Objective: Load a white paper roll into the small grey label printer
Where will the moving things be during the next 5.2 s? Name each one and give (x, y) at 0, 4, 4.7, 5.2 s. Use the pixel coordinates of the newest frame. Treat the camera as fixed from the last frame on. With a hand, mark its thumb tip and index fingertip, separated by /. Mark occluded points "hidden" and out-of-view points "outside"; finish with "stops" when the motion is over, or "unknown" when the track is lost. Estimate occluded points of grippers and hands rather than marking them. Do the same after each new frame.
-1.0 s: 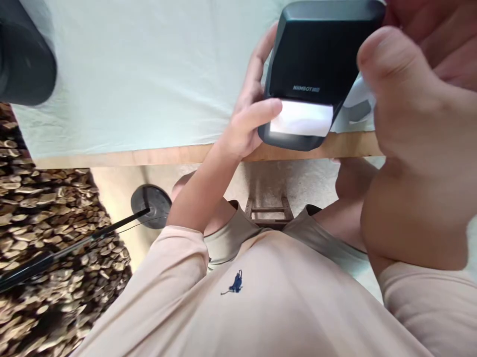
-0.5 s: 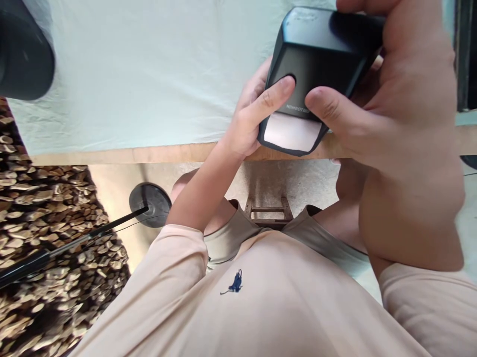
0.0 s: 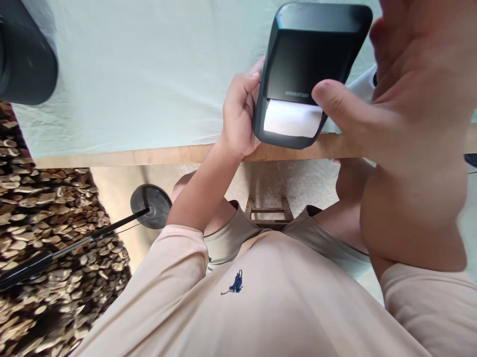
white paper roll with wide black core: hidden (429, 25) (311, 72) (308, 90)
left hand: (248, 77)/(256, 90) (290, 67)/(307, 55) (285, 67)/(302, 64) (298, 104)/(302, 51)
right hand: (336, 87)/outside (423, 54)/outside (312, 117)/(306, 101) unknown

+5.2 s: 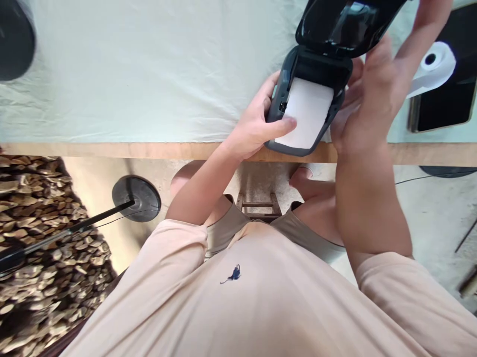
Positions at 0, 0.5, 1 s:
white paper roll with wide black core: (307, 109) (302, 129) hidden
left hand: (298, 119)/(304, 74) (299, 122)/(308, 84) (295, 98)/(304, 80)

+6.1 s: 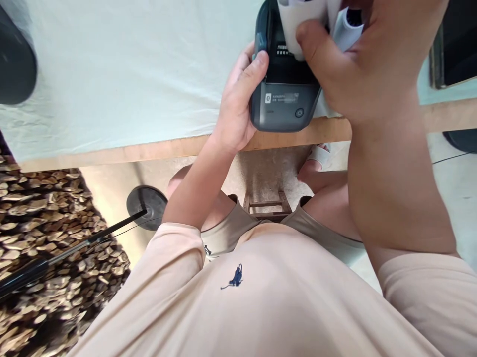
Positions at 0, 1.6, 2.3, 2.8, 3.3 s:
small grey label printer: (287, 71) (289, 67) (287, 74) (287, 78) (283, 85)
white paper roll with narrow core: (347, 28) outside (312, 35) (312, 47) (307, 56)
left hand: (263, 51)/(278, 32) (268, 60)/(287, 38) (242, 74)/(284, 32) (252, 67)/(290, 34) (268, 53)/(290, 24)
right hand: (307, 30)/(314, 16) (345, 24)/outside (319, 55)/(310, 37) (317, 63)/(309, 39) (314, 71)/(297, 39)

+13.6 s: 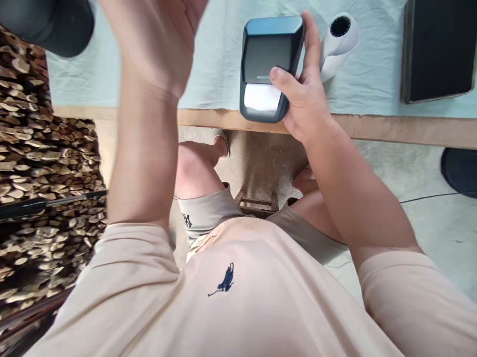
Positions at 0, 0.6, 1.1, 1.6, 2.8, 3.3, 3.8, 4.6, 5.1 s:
small grey label printer: (270, 69) (272, 36) (276, 54) (272, 66) (258, 54) (260, 60) (265, 55) (259, 57) (259, 51)
white paper roll with narrow core: hidden hidden hidden hidden hidden hidden (257, 55) (292, 24) (317, 18)
right hand: (279, 73)/(307, 8) (275, 36)/outside (265, 76)/outside (307, 56)/(313, 14) (277, 59)/(289, 10) (258, 67)/outside outside (290, 66)/(289, 34) unknown

